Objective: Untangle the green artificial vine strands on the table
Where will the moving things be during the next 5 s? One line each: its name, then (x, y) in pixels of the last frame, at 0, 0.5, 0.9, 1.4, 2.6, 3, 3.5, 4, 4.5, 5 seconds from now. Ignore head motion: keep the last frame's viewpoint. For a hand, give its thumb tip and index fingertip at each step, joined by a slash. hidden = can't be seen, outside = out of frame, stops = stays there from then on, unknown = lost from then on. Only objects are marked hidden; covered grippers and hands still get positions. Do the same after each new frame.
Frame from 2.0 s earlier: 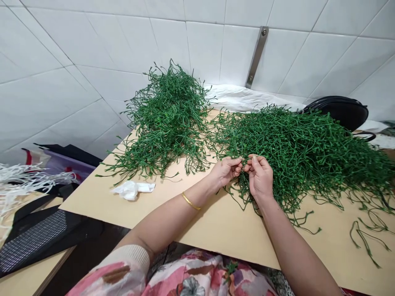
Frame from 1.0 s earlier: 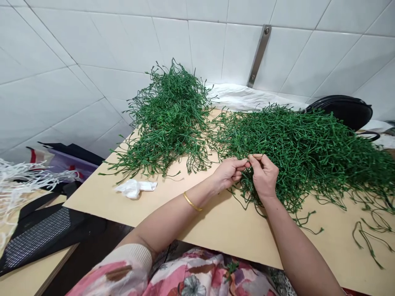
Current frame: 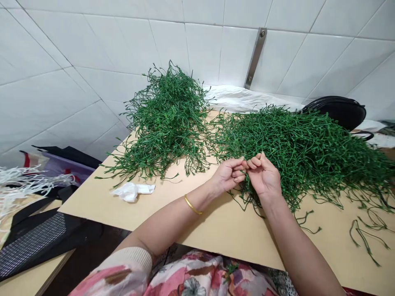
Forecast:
small bunch of green vine strands: (246, 164) (243, 164) (242, 164) (245, 162) (241, 159) (236, 163) (238, 160) (237, 160) (238, 165) (240, 165)
left hand: (244, 158)/(245, 165) (245, 158)/(243, 162) (245, 163)/(237, 164) (247, 162)/(238, 164) (243, 157)/(238, 162) (242, 158)/(230, 164) (246, 158)/(242, 164) (245, 157)/(236, 162) (245, 164)/(246, 158) (247, 164)/(243, 160)
right hand: (259, 151)/(257, 158) (254, 156)/(253, 152) (243, 162)/(242, 159) (248, 158)/(247, 159) (244, 154)/(243, 155) (238, 158)/(239, 158) (245, 153)/(244, 156) (258, 147)/(261, 149) (261, 167)/(261, 156) (259, 173)/(259, 161)

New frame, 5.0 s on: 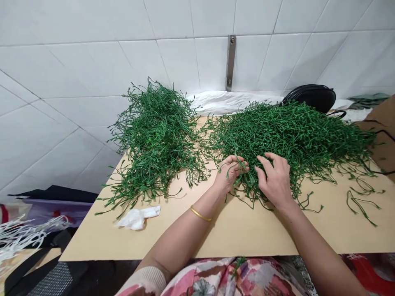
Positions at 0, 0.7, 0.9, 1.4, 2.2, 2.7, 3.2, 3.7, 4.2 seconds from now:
small bunch of green vine strands: (239, 165) (246, 164) (247, 164) (243, 165) (242, 166) (243, 163) (243, 164) (246, 167) (246, 165)
left hand: (247, 163)/(242, 160) (248, 164)/(243, 163) (248, 163)/(243, 163) (244, 161)/(237, 164) (239, 160)/(242, 164) (237, 159)/(242, 158) (240, 160)/(241, 161) (242, 162)/(244, 163) (244, 161)/(245, 164)
right hand: (258, 168)/(256, 158) (251, 161)/(248, 165) (251, 160)/(251, 165) (246, 163)/(245, 162) (245, 163)/(244, 165) (249, 158)/(249, 160) (246, 160)/(245, 161) (250, 159)/(250, 161) (250, 158)/(250, 160)

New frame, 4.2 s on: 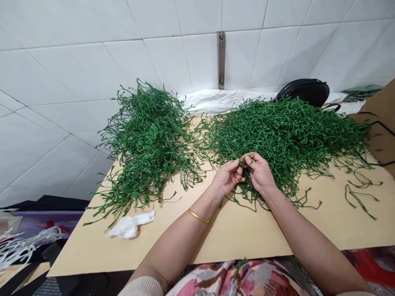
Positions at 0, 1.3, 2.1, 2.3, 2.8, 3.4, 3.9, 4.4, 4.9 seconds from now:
small bunch of green vine strands: (241, 164) (237, 166) (240, 163) (242, 162) (237, 164) (234, 165) (245, 166) (225, 158) (231, 160)
left hand: (239, 160)/(241, 163) (238, 160)/(240, 162) (240, 160)/(237, 162) (242, 162)/(239, 163) (238, 161)/(235, 164) (235, 162)/(233, 165) (245, 164)/(244, 165) (229, 151)/(227, 154) (236, 157)/(233, 159)
right hand: (245, 157)/(245, 159) (250, 153)/(251, 146) (246, 159)/(245, 160) (246, 158)/(245, 161) (241, 162)/(239, 159) (238, 165)/(233, 161) (250, 159)/(248, 164) (259, 151)/(257, 151) (250, 159)/(245, 153)

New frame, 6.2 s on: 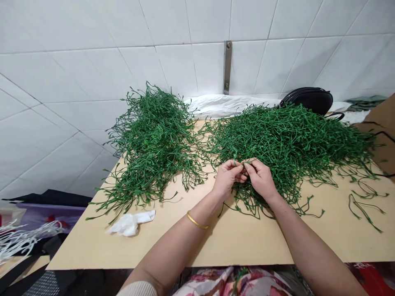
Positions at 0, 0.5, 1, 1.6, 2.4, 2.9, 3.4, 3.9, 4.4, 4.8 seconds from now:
small bunch of green vine strands: (241, 167) (237, 167) (238, 168) (236, 168) (231, 170) (231, 169) (236, 165) (236, 164) (235, 164) (236, 168)
left hand: (245, 167)/(240, 167) (241, 165)/(238, 167) (241, 166)/(237, 168) (241, 168)/(237, 169) (237, 169)/(234, 168) (237, 170)/(236, 167) (242, 164)/(236, 168) (240, 161)/(235, 164) (237, 159)/(233, 166) (234, 161)/(233, 168)
right hand: (246, 163)/(242, 167) (242, 167)/(238, 168) (241, 169)/(242, 169) (240, 171)/(238, 167) (232, 167)/(232, 168) (233, 169)/(233, 167) (239, 165)/(239, 164) (241, 162)/(238, 166) (236, 165)/(236, 170) (237, 168)/(231, 166)

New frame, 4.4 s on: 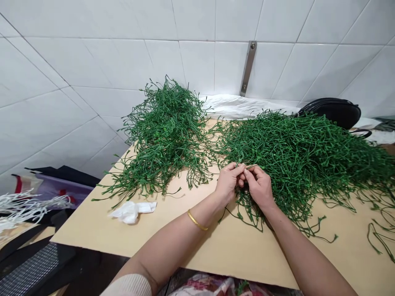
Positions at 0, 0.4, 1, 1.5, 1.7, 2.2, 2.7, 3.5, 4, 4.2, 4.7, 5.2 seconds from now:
small bunch of green vine strands: (244, 169) (244, 173) (245, 170) (243, 170) (246, 171) (243, 171) (241, 171) (244, 168) (251, 171) (252, 172) (247, 167) (259, 176)
left hand: (247, 164)/(242, 171) (243, 165)/(241, 172) (245, 164)/(249, 170) (246, 164)/(244, 171) (247, 163)/(244, 172) (250, 167)/(244, 168) (247, 167)/(241, 168) (255, 173)/(250, 174) (257, 175)/(252, 177) (259, 179)/(254, 180) (255, 168)/(257, 168) (266, 186)/(263, 195)
right hand: (245, 170)/(243, 176) (246, 173)/(240, 170) (249, 166)/(248, 169) (248, 167)/(247, 170) (254, 161)/(256, 169) (259, 165)/(257, 165) (247, 174)/(245, 160) (248, 171)/(245, 166) (256, 168)/(255, 171) (266, 164)/(266, 173) (285, 161)/(297, 142) (256, 165)/(255, 167)

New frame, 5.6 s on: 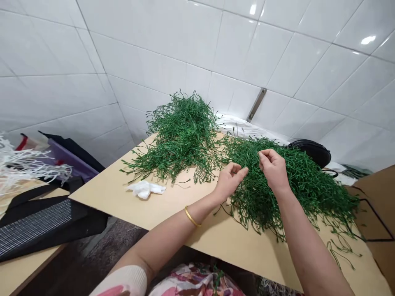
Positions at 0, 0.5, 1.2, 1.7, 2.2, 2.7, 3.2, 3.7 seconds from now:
small bunch of green vine strands: (244, 170) (227, 162) (220, 190) (201, 154) (230, 167) (227, 170) (227, 174) (235, 175)
left hand: (247, 168)/(243, 171) (230, 147)/(232, 158) (225, 184)/(225, 184) (203, 152)/(203, 155) (236, 155)/(234, 158) (234, 162)/(231, 167) (228, 166)/(233, 168) (235, 173)/(232, 172)
right hand: (258, 154)/(258, 157) (249, 164)/(253, 172) (227, 203)/(222, 192) (222, 218)/(216, 203) (222, 200)/(220, 192) (244, 191)/(240, 197) (267, 178)/(256, 179) (240, 172)/(238, 168)

